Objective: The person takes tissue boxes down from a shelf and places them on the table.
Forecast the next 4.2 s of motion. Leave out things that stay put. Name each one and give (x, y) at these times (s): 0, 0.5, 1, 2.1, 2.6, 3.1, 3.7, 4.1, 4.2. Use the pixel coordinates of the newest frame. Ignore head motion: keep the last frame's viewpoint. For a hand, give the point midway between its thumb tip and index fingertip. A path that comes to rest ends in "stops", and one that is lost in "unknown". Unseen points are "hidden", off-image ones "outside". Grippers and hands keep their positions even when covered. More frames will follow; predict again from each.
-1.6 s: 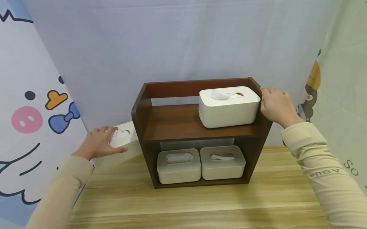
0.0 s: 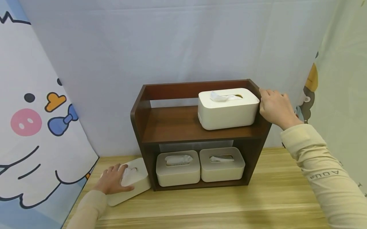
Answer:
cream tissue box: (126, 181) (124, 178) (123, 175) stops
left hand: (132, 172) (129, 173) (128, 169) (119, 155) (117, 133) (120, 111) (132, 89) (155, 90) (159, 91)

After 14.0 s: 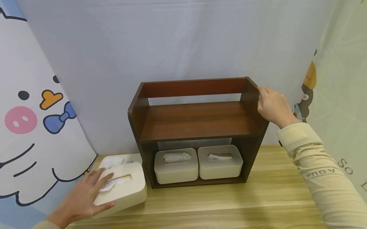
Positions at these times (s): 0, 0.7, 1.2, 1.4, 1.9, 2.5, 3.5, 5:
cream tissue box: (116, 189) (117, 205) (116, 205) (114, 206) (111, 204) (110, 202) stops
left hand: (116, 184) (118, 199) (118, 199) (117, 199) (114, 197) (113, 195) (154, 190) (174, 156)

